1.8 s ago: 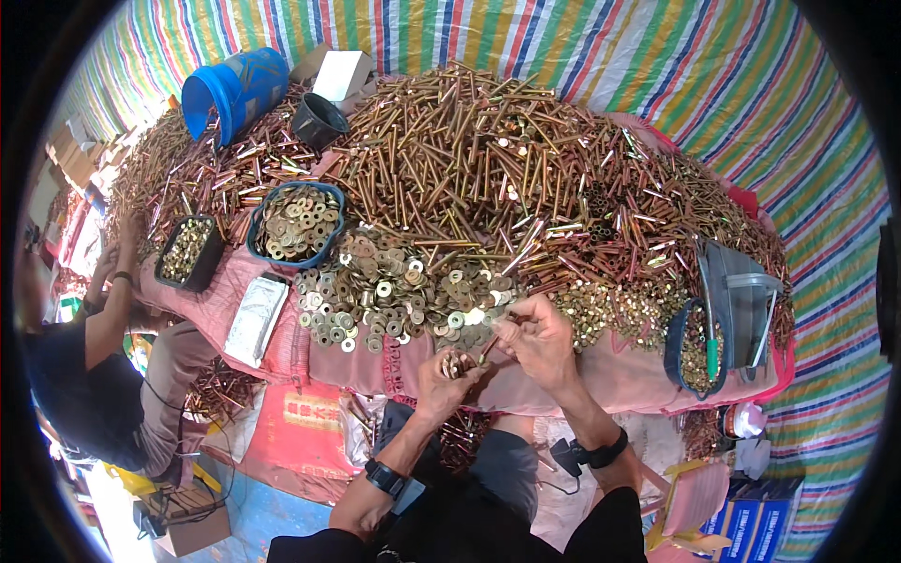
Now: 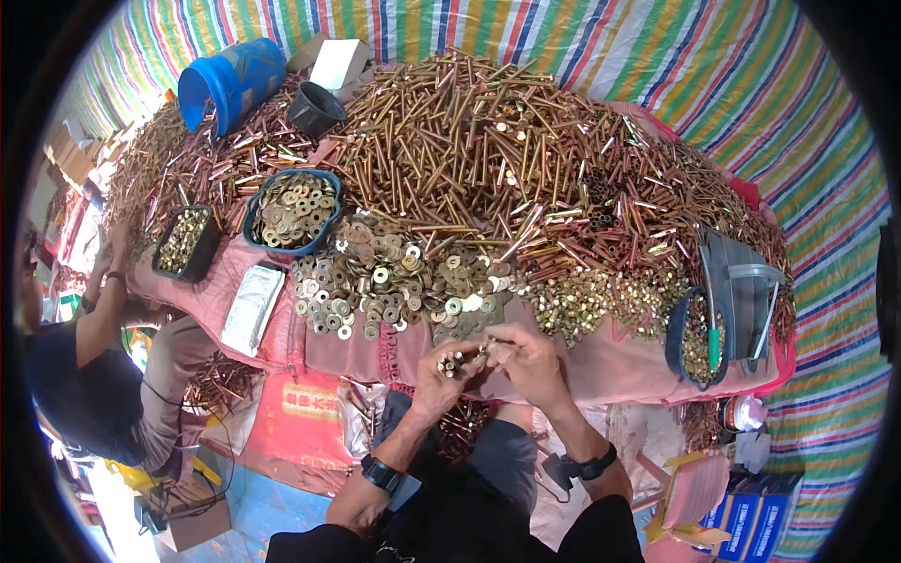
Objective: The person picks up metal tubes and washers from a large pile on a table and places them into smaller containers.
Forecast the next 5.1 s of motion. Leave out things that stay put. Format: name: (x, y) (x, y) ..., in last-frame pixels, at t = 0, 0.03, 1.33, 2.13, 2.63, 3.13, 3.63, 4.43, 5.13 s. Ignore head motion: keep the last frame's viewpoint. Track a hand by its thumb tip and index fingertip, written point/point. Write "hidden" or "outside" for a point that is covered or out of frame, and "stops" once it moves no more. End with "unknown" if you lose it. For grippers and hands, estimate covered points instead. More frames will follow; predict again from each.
bundle of metal anchor bolts: (452, 365) (453, 366) (448, 369) (459, 378) (463, 382) (478, 397) (484, 402) (461, 377) (459, 376)
left hand: (482, 363)/(480, 347) (481, 363)/(481, 347) (480, 368)/(479, 357) (471, 390)/(485, 363) (478, 386)/(487, 364) (490, 398)/(499, 375) (499, 401)/(501, 376) (469, 389)/(476, 355) (468, 384)/(477, 357)
right hand: (492, 347)/(487, 333) (491, 347)/(487, 333) (478, 362)/(492, 352) (451, 344)/(450, 337) (454, 344)/(452, 339) (454, 357)/(450, 353) (462, 356)/(450, 347) (491, 361)/(490, 342) (483, 362)/(491, 347)

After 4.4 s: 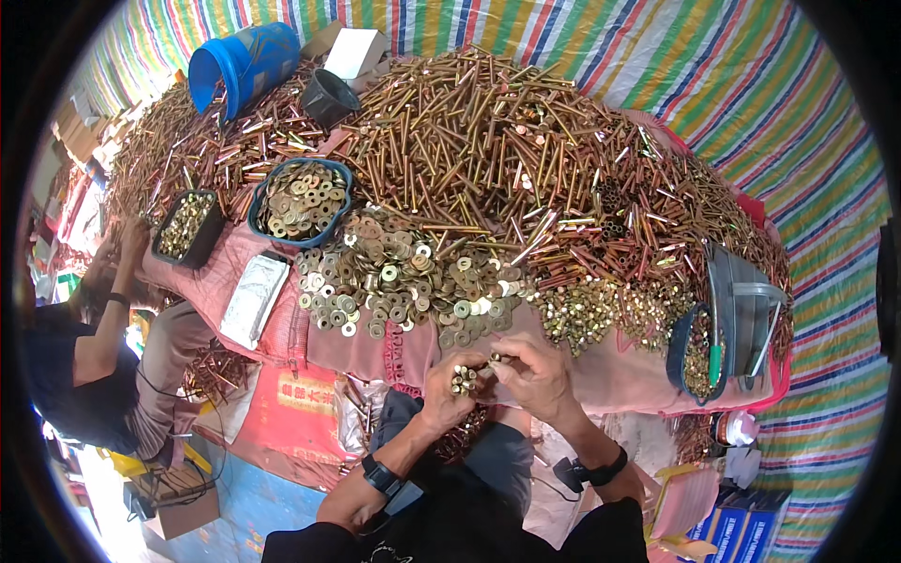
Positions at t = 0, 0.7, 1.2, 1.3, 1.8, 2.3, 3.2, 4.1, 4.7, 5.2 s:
left hand: (472, 392)/(481, 358) (471, 387)/(482, 360) (475, 383)/(479, 363) (477, 379)/(478, 363) (477, 381)/(481, 363) (483, 380)/(483, 365) (473, 384)/(482, 366) (487, 368)/(481, 356) (482, 370)/(475, 360) (478, 369)/(482, 359)
right hand: (497, 366)/(497, 348) (489, 367)/(498, 352) (484, 369)/(497, 357) (485, 366)/(497, 358) (489, 371)/(503, 362) (491, 372)/(501, 361) (484, 378)/(502, 360) (502, 301)/(504, 294) (506, 336)/(502, 347) (526, 321)/(529, 316)

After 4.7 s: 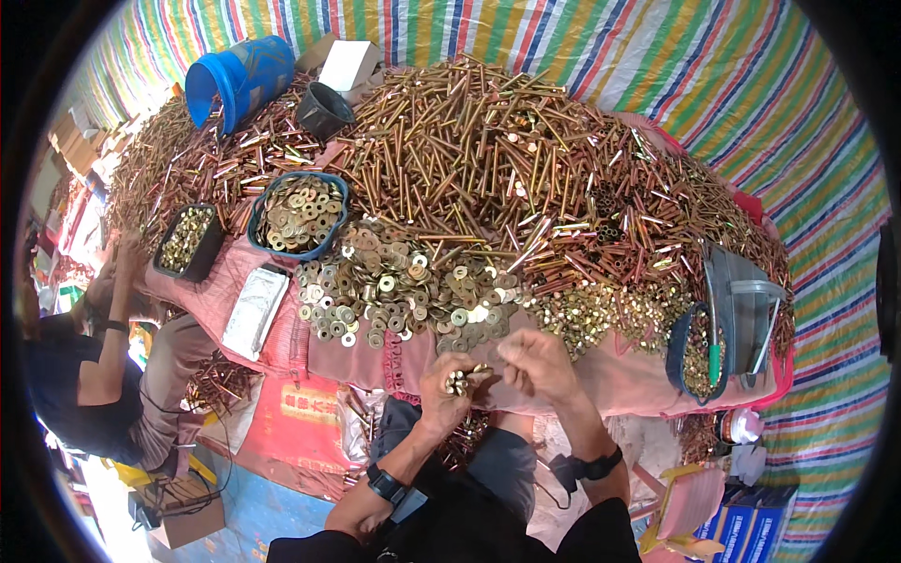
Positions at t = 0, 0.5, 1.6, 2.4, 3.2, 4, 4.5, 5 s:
right hand: (503, 343)/(500, 354) (523, 327)/(526, 323) (554, 301)/(549, 294) (503, 378)/(516, 349) (485, 369)/(487, 357) (518, 319)/(522, 321) (495, 363)/(493, 350) (497, 364)/(491, 351)

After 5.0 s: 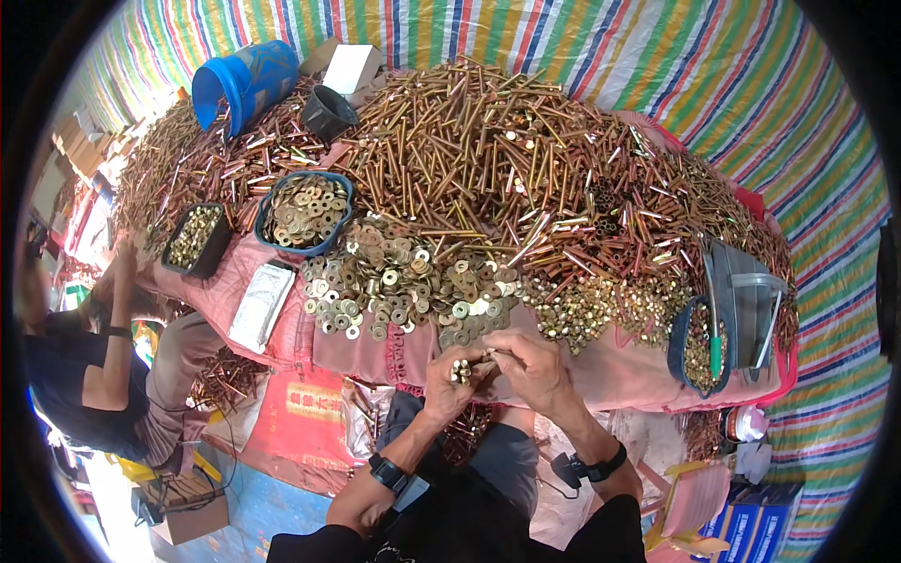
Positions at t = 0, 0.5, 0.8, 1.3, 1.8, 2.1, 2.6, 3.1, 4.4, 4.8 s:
bundle of metal anchor bolts: (462, 370) (460, 370) (460, 372) (460, 370) (459, 371) (457, 371) (448, 366) (447, 358) (460, 365) (467, 366)
left hand: (482, 370)/(481, 357) (484, 368)/(483, 360) (484, 368)/(483, 360) (484, 369)/(481, 364) (482, 371)/(479, 365) (481, 372)/(478, 368) (471, 376)/(472, 369) (470, 360)/(467, 363) (467, 362)/(452, 314) (466, 364)/(458, 317)
right hand: (498, 355)/(492, 342) (494, 360)/(488, 343) (494, 360)/(490, 344) (490, 362)/(493, 349) (486, 367)/(491, 352) (476, 370)/(497, 363) (472, 369)/(492, 357) (474, 364)/(490, 358) (493, 331)/(498, 316) (498, 330)/(498, 330)

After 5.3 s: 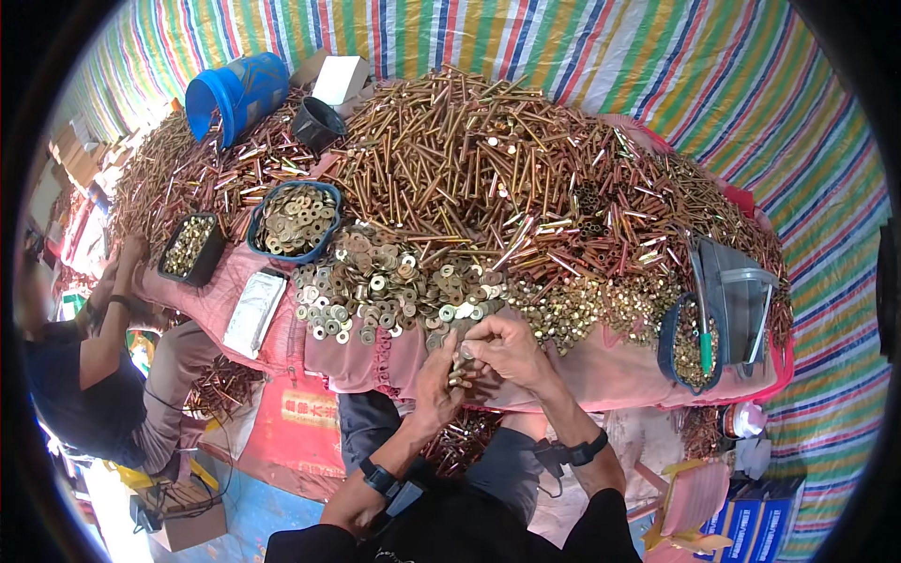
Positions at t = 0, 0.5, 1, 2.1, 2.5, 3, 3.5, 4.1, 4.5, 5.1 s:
bundle of metal anchor bolts: (460, 372) (453, 374) (450, 371) (447, 378) (447, 377) (454, 376) (449, 374) (431, 361) (433, 363) (445, 371)
left hand: (458, 381)/(455, 329) (453, 377)/(465, 352) (462, 368)/(464, 344) (464, 372)/(461, 354) (468, 368)/(459, 356) (468, 369)/(463, 362) (459, 373)/(461, 364) (452, 363)/(444, 361) (449, 364)/(444, 361) (464, 370)/(461, 366)
right hand: (466, 345)/(465, 341) (467, 346)/(467, 343) (548, 304)/(540, 298) (468, 364)/(464, 351) (525, 335)/(528, 324) (491, 354)/(486, 342) (475, 360)/(471, 352) (455, 354)/(461, 342) (457, 361)/(464, 349) (468, 367)/(472, 350)

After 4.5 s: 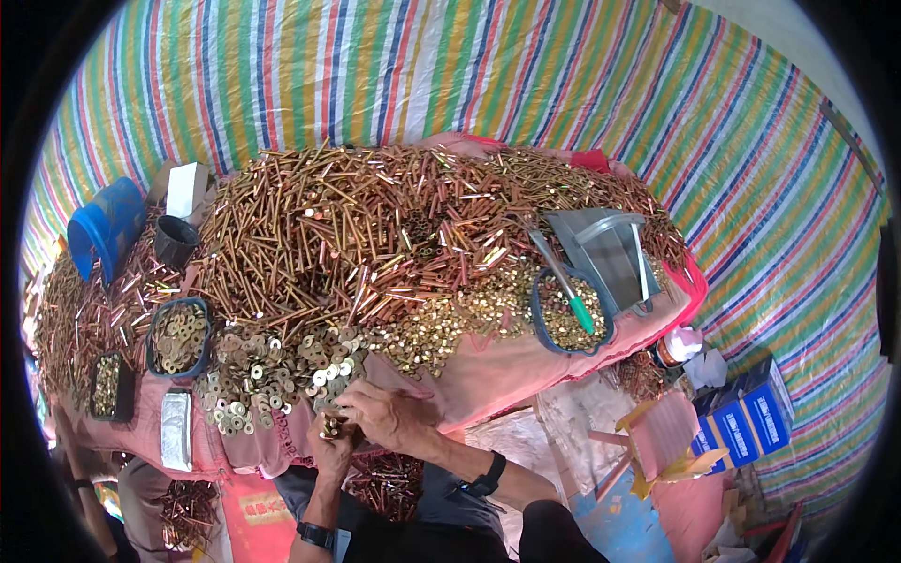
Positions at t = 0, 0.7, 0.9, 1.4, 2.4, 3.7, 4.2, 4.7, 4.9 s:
brass-colored metal tube: hidden hidden hidden hidden hidden hidden hidden (361, 358) (346, 382)
left hand: (347, 421)/(341, 420) (359, 422)/(355, 419) (356, 420)/(354, 418) (356, 425)/(356, 419) (350, 421)/(342, 396) (358, 417)/(352, 406) stops
right hand: (343, 416)/(344, 404) (356, 418)/(353, 403) (354, 423)/(357, 408) (352, 424)/(356, 406) (365, 376)/(376, 369) (385, 321)/(377, 313) (385, 327)/(377, 323) (361, 353)/(362, 336) (345, 382)/(344, 355)

